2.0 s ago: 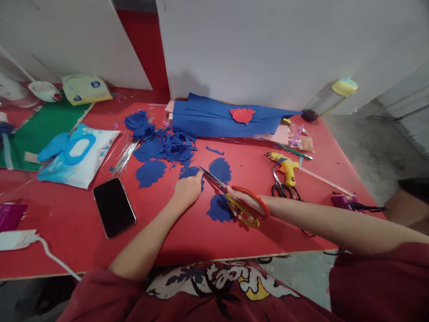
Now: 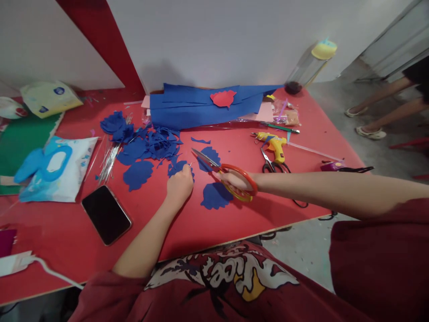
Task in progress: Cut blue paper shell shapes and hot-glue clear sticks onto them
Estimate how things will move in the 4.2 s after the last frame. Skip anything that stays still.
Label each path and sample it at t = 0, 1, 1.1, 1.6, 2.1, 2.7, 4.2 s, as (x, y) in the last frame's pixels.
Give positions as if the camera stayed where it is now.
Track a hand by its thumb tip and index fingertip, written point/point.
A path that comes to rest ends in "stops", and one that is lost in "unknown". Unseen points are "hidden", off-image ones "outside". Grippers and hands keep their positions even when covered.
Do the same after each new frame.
large scissors with red and yellow handles: (222, 172) (245, 163) stops
thin clear stick: hidden (202, 159) (200, 160) (202, 159) (205, 159) (204, 165) (209, 166)
left hand: (188, 171)/(186, 171) (203, 177)/(206, 173) (202, 177)/(206, 173) (202, 179)/(207, 174) (201, 178)/(204, 174) (201, 177)/(204, 174) (197, 177)/(198, 179)
right hand: (214, 174)/(228, 185) (216, 163)/(215, 159) (208, 160)/(205, 158) (203, 157)/(202, 158) (215, 161)/(211, 162) (212, 166)/(208, 168) (221, 174)/(219, 176)

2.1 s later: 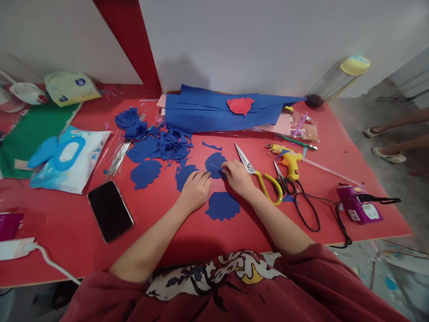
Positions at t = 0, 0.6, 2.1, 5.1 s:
large scissors with red and yellow handles: (256, 174) (256, 174) (256, 174) (244, 191)
thin clear stick: (214, 165) (213, 172) (218, 174) (218, 174)
thin clear stick: hidden hidden (220, 182) (217, 158)
left hand: (208, 184)/(211, 181) (209, 184)/(211, 181) (204, 183)/(205, 185) (211, 166)/(214, 175)
right hand: (224, 169)/(220, 169) (221, 173)/(216, 174) (231, 184)/(227, 185) (237, 197)/(249, 212)

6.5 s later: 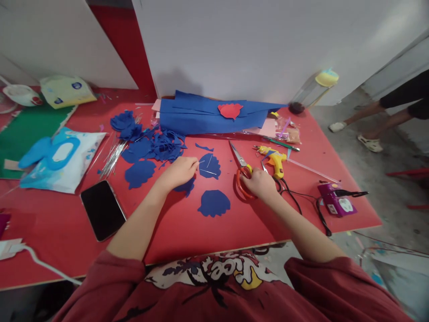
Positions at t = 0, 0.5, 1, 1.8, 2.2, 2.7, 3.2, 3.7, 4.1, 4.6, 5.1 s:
left hand: (196, 164)/(197, 174) (206, 183)/(206, 187) (206, 183)/(205, 186) (206, 183)/(205, 186) (205, 184)/(205, 186) (204, 185)/(206, 188) (205, 186)/(207, 189) (205, 186)/(207, 188) (205, 188)/(208, 186) stops
right hand: (241, 175)/(251, 176) (224, 165)/(222, 162) (216, 168)/(210, 165) (213, 169)/(204, 164) (207, 160)/(203, 162) (206, 161)/(204, 162) (205, 160)/(204, 161) (208, 163)/(205, 163) (219, 178)/(205, 175) (221, 179)/(208, 174) (214, 181)/(210, 179)

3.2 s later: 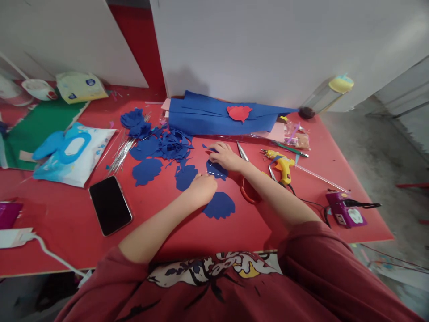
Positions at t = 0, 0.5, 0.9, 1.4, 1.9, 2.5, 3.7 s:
left hand: (210, 187)/(212, 190) (211, 187)/(212, 189) (210, 189)/(214, 187) (208, 189)/(214, 187) (210, 186)/(214, 185) (216, 189)/(214, 184) (209, 171)/(213, 171)
right hand: (212, 161)/(210, 162) (215, 164)/(211, 164) (225, 180)/(211, 176) (226, 181)/(214, 175) (221, 183)/(216, 180) (238, 169)/(233, 173) (227, 173)/(226, 176)

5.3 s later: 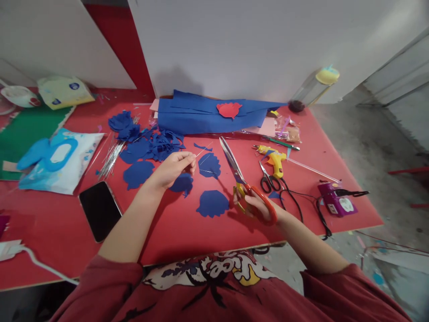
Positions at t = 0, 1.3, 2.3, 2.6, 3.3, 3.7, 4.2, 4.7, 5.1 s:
large scissors with red and yellow handles: hidden (233, 188) (234, 187) (235, 188) (249, 171) (245, 175) stops
thin clear stick: (199, 154) (206, 164) (208, 166) stops
left hand: (196, 157)/(190, 167) (202, 169)/(194, 181) (203, 172)/(202, 183) (203, 171)/(203, 181) (207, 171)/(206, 180) (208, 169)/(209, 176) (212, 178)/(210, 186) (189, 172)/(191, 177) (194, 179)/(199, 181)

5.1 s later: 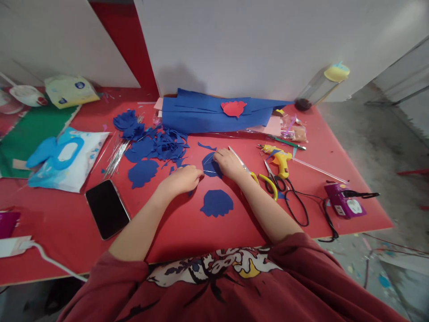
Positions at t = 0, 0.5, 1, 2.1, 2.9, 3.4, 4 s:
left hand: (199, 178)/(203, 181) (197, 175)/(205, 175) (196, 176)/(206, 173) (195, 174)/(203, 164) (196, 173)/(203, 165) (195, 161)/(198, 159) (195, 162)/(198, 161)
right hand: (218, 159)/(215, 161) (219, 158)/(215, 159) (220, 176)/(214, 173) (217, 176)/(214, 175) (215, 176)/(214, 174) (228, 150)/(229, 145) (227, 138)/(224, 136)

